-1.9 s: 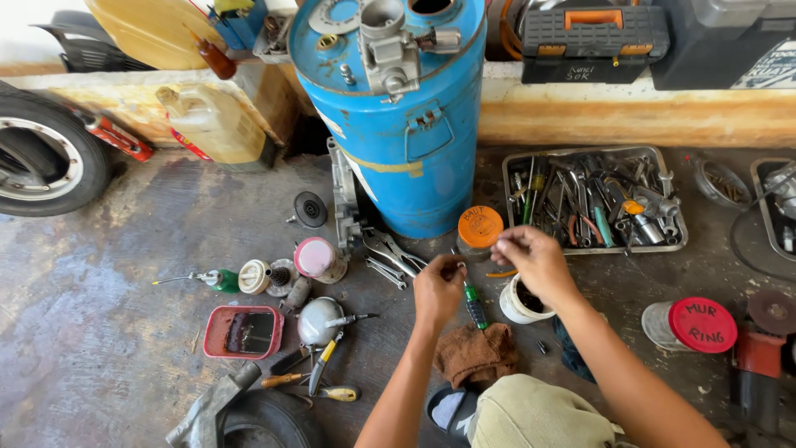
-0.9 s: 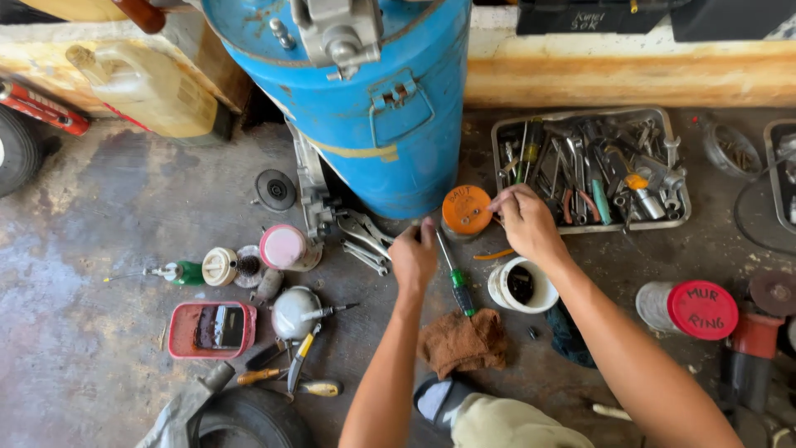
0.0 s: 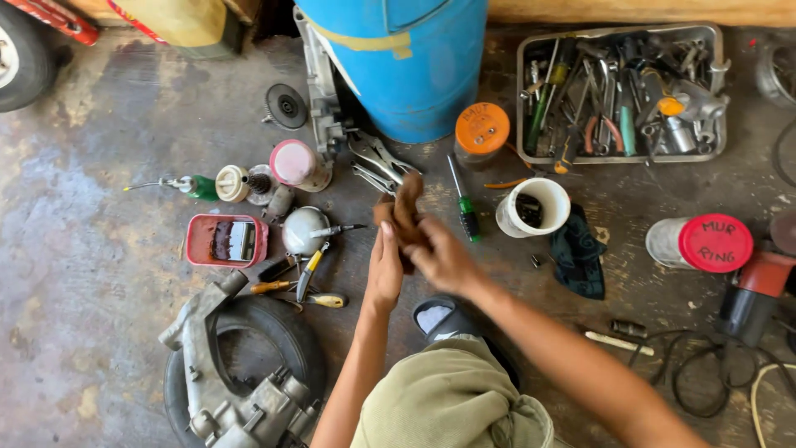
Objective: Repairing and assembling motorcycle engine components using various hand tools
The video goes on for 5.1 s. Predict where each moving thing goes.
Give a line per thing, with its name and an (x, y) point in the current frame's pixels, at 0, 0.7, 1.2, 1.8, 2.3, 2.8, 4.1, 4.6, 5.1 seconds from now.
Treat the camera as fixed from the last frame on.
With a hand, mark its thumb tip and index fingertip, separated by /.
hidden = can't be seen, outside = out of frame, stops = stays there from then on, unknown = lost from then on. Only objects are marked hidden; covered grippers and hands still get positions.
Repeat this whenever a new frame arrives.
brown rag: (402, 218) (406, 244) (458, 275) (460, 261) stops
white marker pen: (618, 343) (618, 343) (618, 343) (618, 343) (626, 336) (671, 315) (676, 299) (668, 284) (628, 242)
small dark metal piece: (535, 261) (535, 261) (545, 269) (618, 307) (648, 299) (693, 287) (697, 298) (673, 272) (608, 228)
left hand: (398, 218)/(398, 215) (371, 219)/(389, 232) (474, 242)/(442, 224) (623, 324)/(615, 303) (596, 312)/(582, 303) (657, 315)/(653, 288) (655, 295)/(641, 287) (649, 285)/(634, 278) (625, 226)/(599, 228)
right hand: (402, 252)/(409, 242) (396, 260)/(382, 230) (536, 272)/(545, 259) (607, 313)/(617, 300) (615, 332)/(623, 322) (680, 289)/(689, 271) (685, 295)/(682, 288) (667, 270)/(655, 266) (614, 256)/(613, 242)

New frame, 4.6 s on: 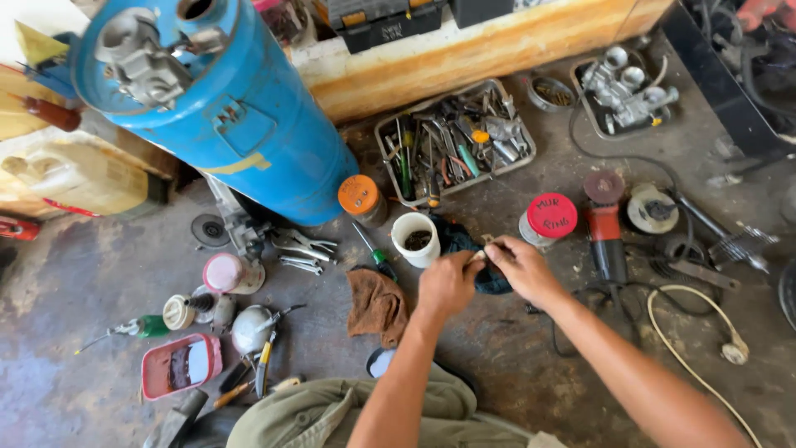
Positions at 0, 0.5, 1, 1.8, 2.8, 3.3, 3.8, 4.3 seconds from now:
white plastic cup: (415, 239) (415, 239) (411, 247) (419, 271) (310, 238) (319, 238) (323, 228) (323, 228)
white marker pen: (476, 258) (454, 240) (441, 222) (442, 242) (321, 207) (324, 206) (299, 274) (315, 286)
small dark metal piece: (489, 249) (435, 235) hidden hidden hidden hidden hidden (293, 344)
left hand: (480, 265)/(475, 265) (445, 230)/(440, 238) (384, 247)/(375, 250) (366, 248)/(366, 245) (260, 260)/(262, 260) (258, 264)/(262, 266) (241, 267)/(241, 259) (307, 342)/(305, 337)
right hand: (489, 250)/(486, 250) (462, 255)/(461, 246) (421, 238)/(438, 246) (432, 273)/(445, 257) (317, 238)/(335, 215) (328, 234)/(335, 217) (311, 285)/(314, 276) (333, 298)/(320, 281)

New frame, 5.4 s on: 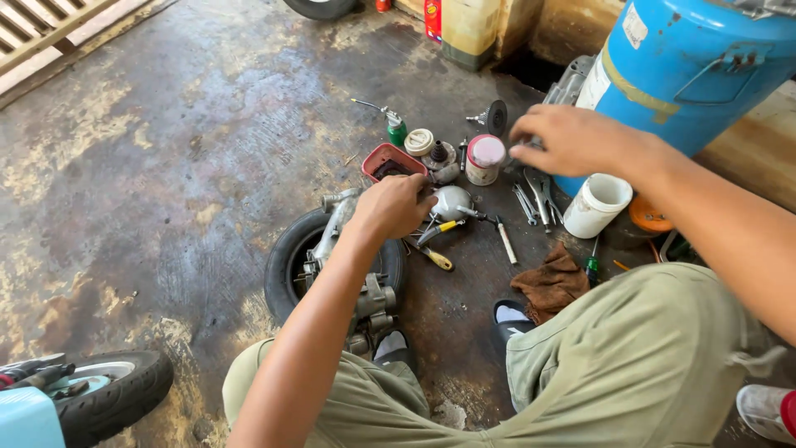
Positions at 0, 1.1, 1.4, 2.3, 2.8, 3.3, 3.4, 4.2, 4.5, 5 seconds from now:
round silver clutch cover with lever: (450, 204) (451, 202) (461, 203) (379, 185) (362, 180) (371, 168) (371, 169) (363, 179) (361, 179) (359, 166)
left hand: (429, 204)/(423, 190) (383, 236)/(377, 230) (382, 235)/(377, 224) (363, 173)/(355, 174) (311, 162)/(328, 184) (375, 186)/(337, 160) (367, 185)/(338, 160) (390, 201)/(332, 156) (387, 201)/(328, 152) (404, 189)/(308, 141)
right hand: (518, 149)/(521, 140) (471, 217)/(477, 211) (480, 217)/(483, 209) (433, 211)/(433, 193) (445, 198)/(438, 185) (455, 204)/(447, 185) (451, 206)/(444, 188) (425, 244)/(419, 231) (425, 248)/(417, 235) (424, 251)/(424, 237)

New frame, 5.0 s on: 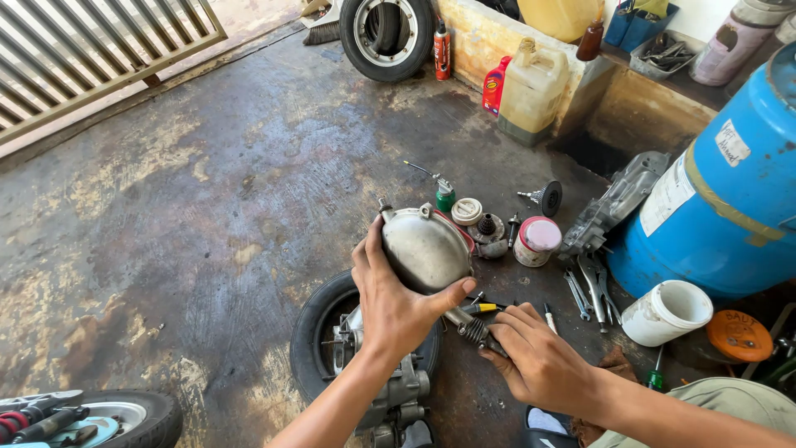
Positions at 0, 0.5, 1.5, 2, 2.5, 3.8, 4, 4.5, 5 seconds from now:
round silver clutch cover with lever: (425, 250) (427, 249) (425, 259) (420, 260) (417, 258) (446, 252) (445, 253) (442, 253) (449, 259)
left hand: (473, 284)/(376, 217) (478, 283)/(378, 217) (427, 246)/(385, 231) (383, 246)/(393, 216) (385, 265)/(375, 206) (407, 259)/(403, 220) (406, 269)/(405, 219) (401, 271)/(402, 220) (406, 271)/(410, 221)
right hand: (485, 354)/(488, 339) (484, 353)/(486, 339) (479, 342)/(492, 342) (478, 321)/(501, 307) (488, 303)/(492, 290) (506, 331)/(513, 301) (507, 329)/(516, 303) (507, 336)/(511, 279) (501, 345)/(501, 289)

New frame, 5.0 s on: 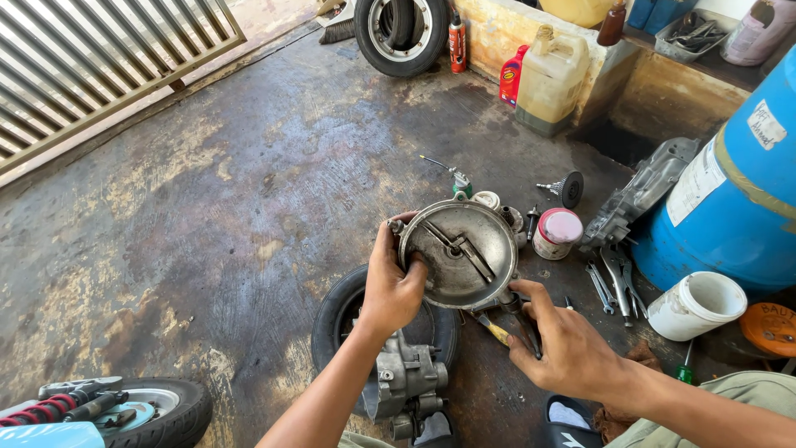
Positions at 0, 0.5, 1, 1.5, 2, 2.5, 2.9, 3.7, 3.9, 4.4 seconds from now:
round silver clutch cover with lever: (459, 254) (464, 259) (461, 261) (455, 260) (456, 258) (436, 256) (446, 251) (457, 272) (452, 275) (461, 273)
left hand: (416, 266)/(420, 216) (424, 268)/(431, 216) (422, 265)/(427, 216) (413, 264)/(419, 216) (417, 263)/(420, 218) (384, 225)/(395, 229) (390, 225)/(401, 228) (431, 239)/(424, 252) (421, 233)/(420, 262) (419, 237)/(424, 255)
right hand: (513, 341)/(512, 284) (518, 343)/(507, 291) (518, 350)/(502, 293) (502, 364)/(503, 293) (514, 345)/(502, 287) (522, 309)/(510, 267) (541, 270)/(527, 251) (578, 255)/(551, 235) (562, 270)/(547, 253) (590, 277)/(557, 256)

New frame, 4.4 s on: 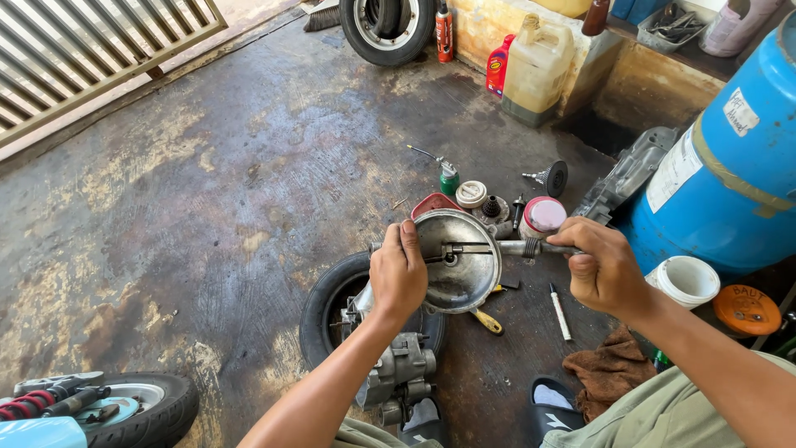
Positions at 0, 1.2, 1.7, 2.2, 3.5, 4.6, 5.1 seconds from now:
round silver clutch cover with lever: (451, 260) (447, 257) (444, 256) (448, 255) (464, 260) (490, 263) (497, 273)
left hand: (410, 224)/(415, 243) (404, 221)/(411, 227) (399, 222)/(408, 223) (402, 225)/(414, 225) (459, 249)/(430, 234) (496, 319)/(451, 219) (506, 327)/(459, 233)
right hand: (579, 262)/(547, 242) (576, 264)/(543, 237) (566, 249)/(532, 232) (568, 242)/(534, 226) (575, 219)/(552, 216) (607, 202)/(572, 215) (609, 216)/(593, 238)

